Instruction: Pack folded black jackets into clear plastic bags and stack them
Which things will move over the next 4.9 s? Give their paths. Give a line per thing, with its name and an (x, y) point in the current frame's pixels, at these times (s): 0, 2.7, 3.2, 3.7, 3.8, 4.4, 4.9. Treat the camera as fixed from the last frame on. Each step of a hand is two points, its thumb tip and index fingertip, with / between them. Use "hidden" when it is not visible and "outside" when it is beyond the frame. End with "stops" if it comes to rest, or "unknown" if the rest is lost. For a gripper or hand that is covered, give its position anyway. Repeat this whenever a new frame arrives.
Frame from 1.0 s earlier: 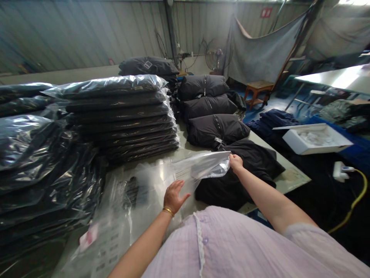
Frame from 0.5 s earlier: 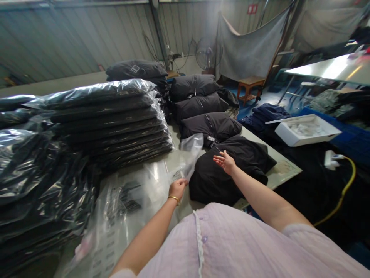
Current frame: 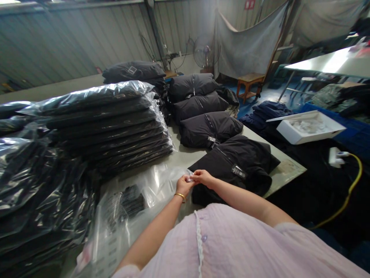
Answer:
clear plastic bag: (171, 179) (194, 175) (166, 157) (184, 147) (191, 143) (219, 121) (220, 138)
left hand: (198, 181)/(191, 181) (225, 170)/(225, 183) unknown
right hand: (189, 177)/(193, 178) (199, 165)/(195, 153) (211, 143)/(215, 143) (225, 146)/(225, 146) (230, 144)/(231, 145) (250, 120)/(250, 119) (255, 129)/(253, 127)

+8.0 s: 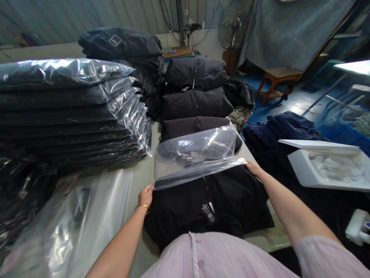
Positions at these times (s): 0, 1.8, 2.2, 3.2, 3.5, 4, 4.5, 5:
clear plastic bag: (198, 157) (180, 184) (177, 187) (184, 193) (182, 192) (177, 190) (176, 199) (178, 212)
folded black jacket: (205, 202) (205, 202) (182, 212) (184, 216) stops
left hand: (152, 186)/(155, 185) (129, 221)/(126, 218) (191, 216)/(196, 204) (148, 221)/(151, 218) (118, 228)/(124, 219) (118, 220)/(126, 216) (109, 244)/(117, 241) (114, 267)/(122, 266)
right hand: (243, 163)/(239, 164) (230, 192)/(227, 191) unknown

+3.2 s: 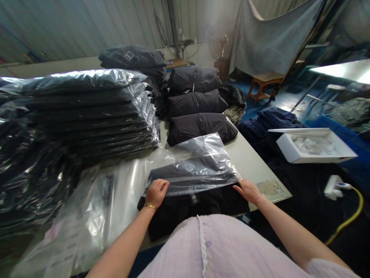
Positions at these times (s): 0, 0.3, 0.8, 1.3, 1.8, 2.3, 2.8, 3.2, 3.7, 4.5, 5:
clear plastic bag: (194, 166) (192, 167) (187, 166) (187, 173) (190, 182) (192, 171) (191, 174) (187, 172) (182, 170) (194, 179) (194, 182)
folded black jacket: (197, 193) (197, 193) (197, 193) (197, 193) (197, 193) (195, 184) (198, 182) (196, 176) (190, 177) (195, 179) (194, 182)
left hand: (168, 185)/(169, 185) (142, 197)/(146, 192) (142, 193)/(146, 191) (137, 208)/(143, 208) (142, 226)/(148, 226) (157, 211)/(161, 209) (149, 216)/(152, 217) (155, 225)/(154, 226) (161, 208)/(159, 200) (158, 218)/(159, 219) (170, 202)/(166, 199)
right hand: (234, 185)/(233, 180) (235, 190)/(236, 185) (233, 177)/(230, 174) (236, 190)/(240, 193) (237, 214)/(241, 210) (226, 191)/(223, 180) (169, 216)/(162, 208) (164, 207)/(159, 199) (212, 186)/(213, 176) (246, 191)/(244, 192) (244, 204)/(243, 199)

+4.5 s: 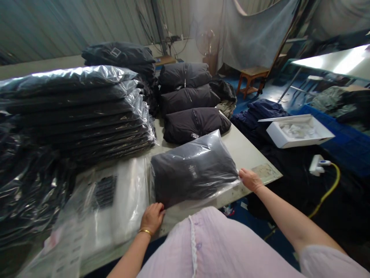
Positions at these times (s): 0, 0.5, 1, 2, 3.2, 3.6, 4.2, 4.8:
left hand: (162, 211)/(163, 211) (173, 193)/(168, 191) (186, 204)/(184, 182) (234, 199)/(234, 187) (188, 198)/(191, 188) (180, 176)/(173, 163) unknown
right hand: (242, 176)/(240, 177) (241, 187)/(240, 183) (236, 172)/(233, 172) (237, 170)/(236, 172) (226, 185)/(229, 186) (202, 167)/(204, 155) unknown

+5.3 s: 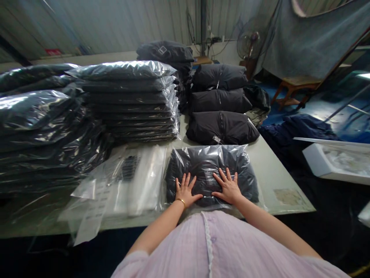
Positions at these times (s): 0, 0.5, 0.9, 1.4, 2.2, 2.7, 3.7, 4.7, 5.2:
clear plastic bag: (211, 176) (212, 173) (211, 171) (211, 166) (212, 162) (212, 161) (212, 163) (210, 169) (210, 171)
left hand: (201, 196)/(195, 176) (189, 211)/(194, 184) (191, 199)/(194, 198) (187, 162)/(187, 162) (200, 177)/(203, 168) (202, 172)/(201, 175) (198, 173)/(200, 173) (189, 190)/(194, 188) (183, 207)/(194, 195)
right hand: (212, 193)/(213, 174) (211, 191)/(212, 173) (212, 192)/(212, 187) (209, 186)/(207, 180) (209, 181)/(210, 173) (207, 181)/(210, 175) (211, 179)/(212, 175) (217, 182)/(222, 174) (261, 211)/(266, 207)

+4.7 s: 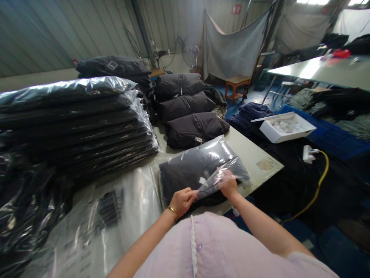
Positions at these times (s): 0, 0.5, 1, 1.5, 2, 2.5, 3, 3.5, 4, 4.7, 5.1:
clear plastic bag: (202, 170) (203, 172) (206, 170) (210, 170) (213, 172) stops
folded black jacket: (202, 174) (202, 174) (206, 174) (209, 174) (212, 176) stops
sheet of sticker labels: (78, 256) (78, 256) (78, 256) outside outside outside outside outside outside outside outside
left hand: (196, 196)/(199, 193) (194, 218)/(200, 201) (188, 216)/(192, 206) (74, 258)/(53, 260) (78, 263)/(68, 262) (99, 238)/(103, 234) (133, 213)/(138, 207) (120, 239)/(128, 231) outside outside outside
right hand: (216, 177)/(217, 169) (259, 184)/(260, 179) (187, 194)/(183, 187) (166, 203)/(163, 198) (156, 214)/(154, 209) (147, 224)/(145, 219) (132, 263)/(129, 260) outside/(117, 270) outside outside/(92, 272) outside

